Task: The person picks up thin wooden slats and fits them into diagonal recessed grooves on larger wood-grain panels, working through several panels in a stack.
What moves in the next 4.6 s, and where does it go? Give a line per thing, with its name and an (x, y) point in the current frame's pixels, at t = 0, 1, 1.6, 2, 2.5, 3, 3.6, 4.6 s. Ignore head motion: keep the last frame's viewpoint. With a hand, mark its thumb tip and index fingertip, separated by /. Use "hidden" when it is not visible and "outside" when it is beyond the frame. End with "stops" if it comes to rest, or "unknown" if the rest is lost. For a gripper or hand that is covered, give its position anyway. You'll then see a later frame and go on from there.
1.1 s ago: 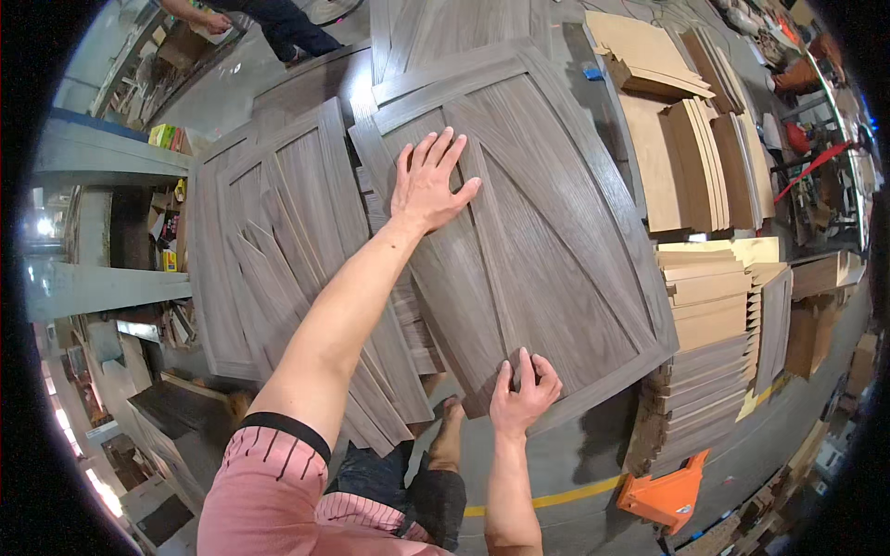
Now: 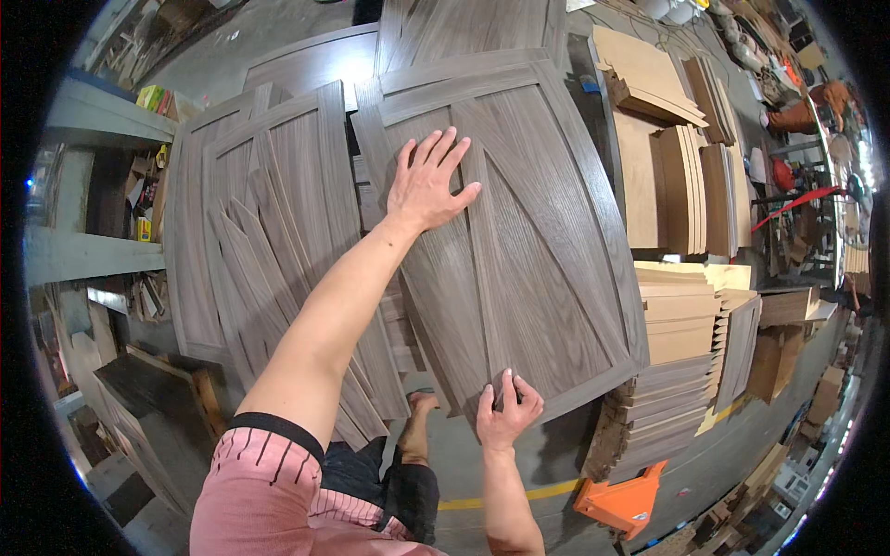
grey wood-grain slat with pointed end: (484, 264) (376, 227) (360, 268) (329, 252) stops
grey wood-grain slat with pointed end: hidden (272, 325) (248, 245) (477, 280) (479, 268) (495, 277) (485, 287) (488, 250)
left hand: (473, 187)/(463, 139) (290, 309)/(262, 294) (265, 287)/(259, 279) (459, 243)/(449, 204) (462, 192)/(456, 148) (454, 174)/(446, 129) (449, 171)/(445, 130) (472, 197)/(464, 148)
right hand: (490, 390)/(505, 374) (407, 361)/(413, 339) (383, 415)/(402, 381) (460, 416)/(498, 395) (474, 379)/(505, 363) (484, 357)/(510, 342) (473, 362)/(494, 349) (455, 388)/(496, 368)

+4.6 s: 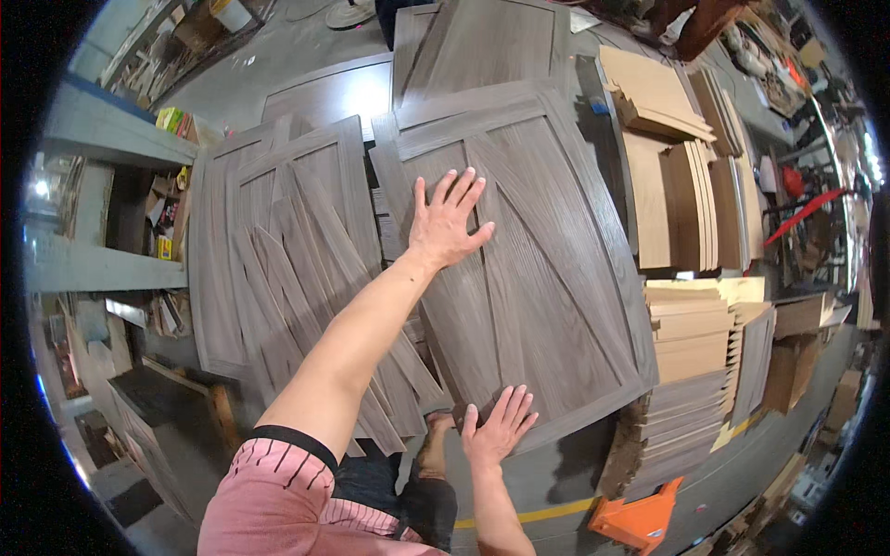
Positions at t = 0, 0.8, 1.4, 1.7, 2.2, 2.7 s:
left hand: (486, 227)/(478, 180) (491, 213)/(479, 169) (486, 220)/(480, 167) (485, 222)/(479, 169) (477, 221)/(472, 164) (477, 219)/(472, 163)

